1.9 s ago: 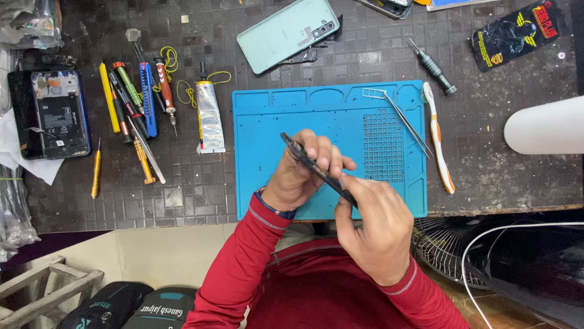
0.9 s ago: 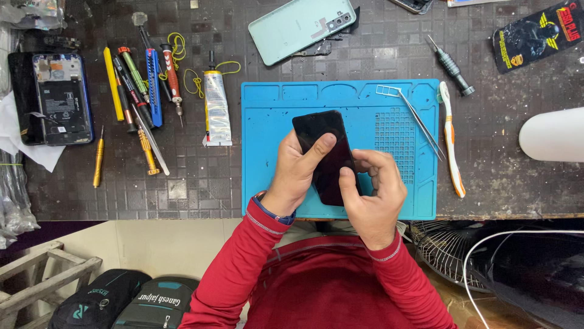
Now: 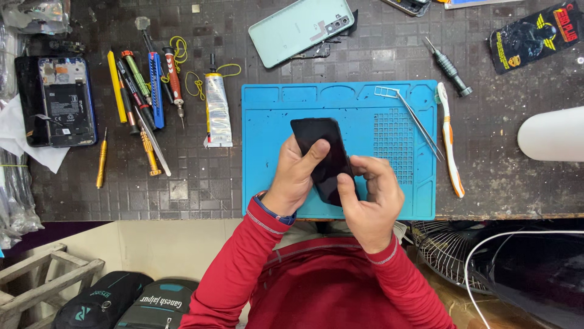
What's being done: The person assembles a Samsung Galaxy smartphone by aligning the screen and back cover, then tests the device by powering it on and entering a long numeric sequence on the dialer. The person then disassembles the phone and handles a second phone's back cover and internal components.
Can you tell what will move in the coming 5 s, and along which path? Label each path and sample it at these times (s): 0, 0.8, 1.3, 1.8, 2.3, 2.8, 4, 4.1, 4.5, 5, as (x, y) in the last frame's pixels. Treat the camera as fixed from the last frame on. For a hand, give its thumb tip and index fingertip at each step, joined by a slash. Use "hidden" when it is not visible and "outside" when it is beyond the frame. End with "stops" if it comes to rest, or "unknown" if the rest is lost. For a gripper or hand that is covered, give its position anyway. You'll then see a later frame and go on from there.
black Samsung Galaxy phone without back cover: (324, 162) (336, 196) (334, 187) (340, 171) (333, 163) (334, 161) (344, 148) stops
left hand: (324, 143)/(329, 131) (320, 187)/(312, 172) (329, 199)/(326, 183) (333, 173)/(333, 162) (331, 160)/(339, 147) (328, 156)/(337, 144) (348, 135)/(354, 122) (354, 132)/(358, 120) stops
right hand: (340, 173)/(354, 158) (354, 211)/(357, 215) (353, 201)/(363, 202) (353, 184)/(377, 169) (366, 169)/(365, 163) (365, 168)/(366, 160) (369, 153)/(379, 142) (372, 151)/(380, 140) (372, 147)/(377, 143) (371, 143)/(376, 138)

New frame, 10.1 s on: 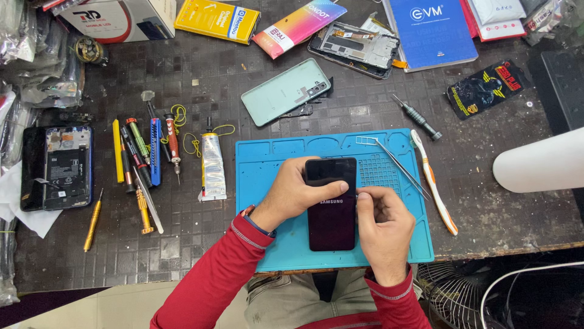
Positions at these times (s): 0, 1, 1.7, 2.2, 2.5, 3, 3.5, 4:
black Samsung Galaxy phone without back cover: (331, 204) (331, 202) (332, 193) (304, 198) (307, 199) (309, 195) (313, 195) (300, 188)
small orange flex cable: hidden hidden (352, 189) (328, 189) (310, 188) (317, 192) (324, 195) (329, 198)
left hand: (343, 188)/(339, 179) (342, 185)/(342, 175) (324, 171)/(339, 161) (298, 157)/(299, 169) (302, 162)/(304, 169) (303, 159)/(305, 164) (309, 160)/(310, 165) (294, 157)/(292, 158)
right hand: (362, 194)/(359, 192) (363, 195)/(362, 190) (377, 194)/(363, 192) (351, 196)/(353, 191) (320, 198)/(318, 190) (316, 184)/(311, 177) (322, 164)/(319, 162) (329, 209)/(330, 188)

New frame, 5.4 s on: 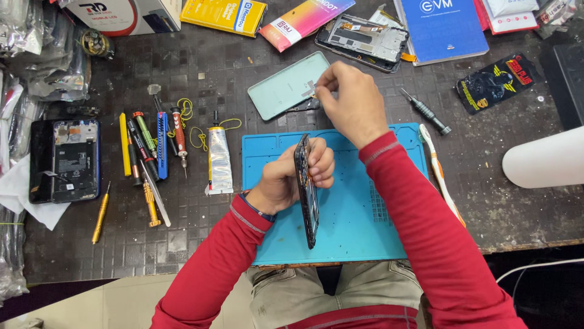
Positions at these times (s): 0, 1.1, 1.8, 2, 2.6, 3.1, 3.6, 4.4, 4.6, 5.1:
black Samsung Galaxy phone without back cover: (307, 191) (337, 183) (345, 194) (344, 194) (338, 189) (339, 187) (336, 193) (335, 158) (332, 153) (338, 158)
small orange flex cable: (313, 95) (300, 48) stops
left hand: (309, 164)/(307, 161) (330, 156)/(336, 156) (334, 170)/(331, 176) (335, 169)/(331, 175) (308, 158)/(292, 142) outside outside (423, 321)/(427, 312) (351, 153)/(353, 143) (331, 97)/(320, 104)
right hand: (319, 87)/(324, 86) (366, 196)/(373, 177) (356, 182)/(350, 167) (345, 174)/(338, 160) (338, 170)/(332, 154) (342, 170)/(336, 154) (354, 169)/(334, 159) (360, 127)/(342, 129) (356, 117)/(343, 123) (360, 122)/(343, 132)

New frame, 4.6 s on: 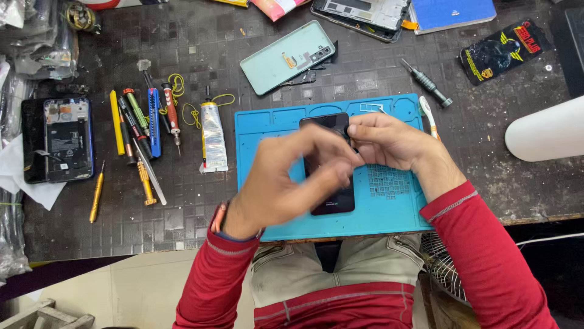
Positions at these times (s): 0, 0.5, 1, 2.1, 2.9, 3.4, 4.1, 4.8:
black Samsung Galaxy phone without back cover: (328, 164) (335, 170) (333, 176) (336, 177) (331, 177) stops
curved metal tweezers: hidden hidden hidden (419, 133) (445, 96) (438, 107) stops
white and orange toothbrush: (431, 122) (431, 122) (431, 122) (451, 173) (457, 154) (461, 142) stops
grey-green precision screwdriver: (428, 85) (428, 85) (428, 85) (418, 106) (453, 82) (448, 86) stops
left hand: (341, 170)/(344, 160) (327, 111)/(317, 117) (335, 149)/(328, 142) (340, 153)/(335, 149) (331, 152)/(326, 149) (328, 131)/(327, 145) (302, 110)/(328, 148) (302, 110)/(325, 150)
right hand: (353, 129)/(340, 135) (357, 134)/(340, 144) (348, 159)/(338, 156) (420, 137)/(430, 130) (442, 117)/(453, 109) (349, 184)/(338, 162) (338, 211)/(314, 177) (326, 188)/(315, 157)

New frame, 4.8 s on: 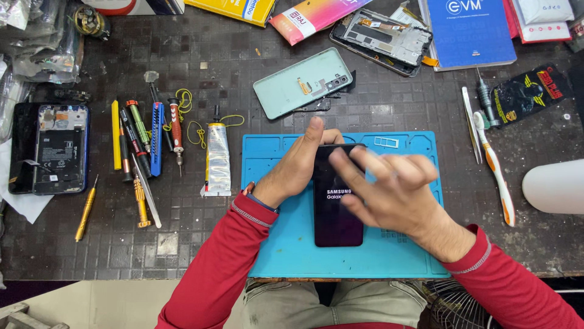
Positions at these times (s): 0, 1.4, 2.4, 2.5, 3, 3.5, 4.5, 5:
black Samsung Galaxy phone without back cover: (339, 195) (338, 193) (340, 194) (342, 194) (341, 195) (342, 196) (349, 200) (351, 201)
left hand: (314, 118)/(337, 161) (295, 119)/(334, 159) (289, 125)/(339, 161) (290, 123)/(341, 161) (293, 125)/(339, 163) (300, 129)/(327, 163) (349, 166)/(348, 150) (349, 167)/(350, 156)
right hand: (338, 210)/(327, 174) (339, 214)/(322, 163) (332, 235)/(317, 178) (335, 238)/(318, 183) (331, 237)/(318, 182) (394, 160)/(378, 148) (373, 179)/(386, 173) (377, 178)/(389, 174)

